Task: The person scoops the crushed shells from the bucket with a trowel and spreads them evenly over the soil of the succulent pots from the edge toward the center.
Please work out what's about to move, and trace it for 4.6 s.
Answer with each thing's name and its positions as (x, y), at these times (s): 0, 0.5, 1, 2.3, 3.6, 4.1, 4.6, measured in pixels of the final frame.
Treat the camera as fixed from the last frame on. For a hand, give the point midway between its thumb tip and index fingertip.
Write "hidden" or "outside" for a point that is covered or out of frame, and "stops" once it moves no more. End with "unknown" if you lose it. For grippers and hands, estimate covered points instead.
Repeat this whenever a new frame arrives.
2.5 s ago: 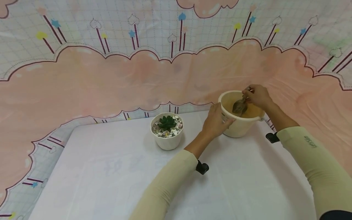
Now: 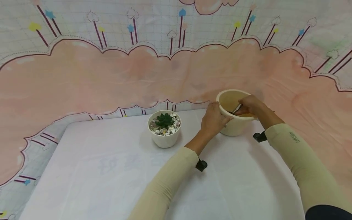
metal scoop trowel: hidden (235, 111) (235, 108) (246, 97) (242, 96) (227, 93) (207, 95)
left hand: (221, 109) (221, 110) (221, 110) (221, 109) (216, 106) (203, 101) (184, 102)

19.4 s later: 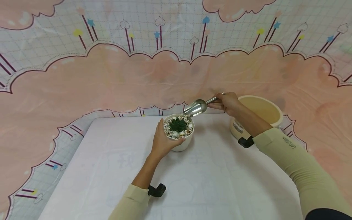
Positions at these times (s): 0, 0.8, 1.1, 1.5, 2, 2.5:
metal scoop trowel: (199, 106) (190, 106) (194, 101) (245, 91) (263, 114) (253, 116)
right hand: (210, 95) (201, 94) (210, 89) (265, 78) (265, 97) (248, 107)

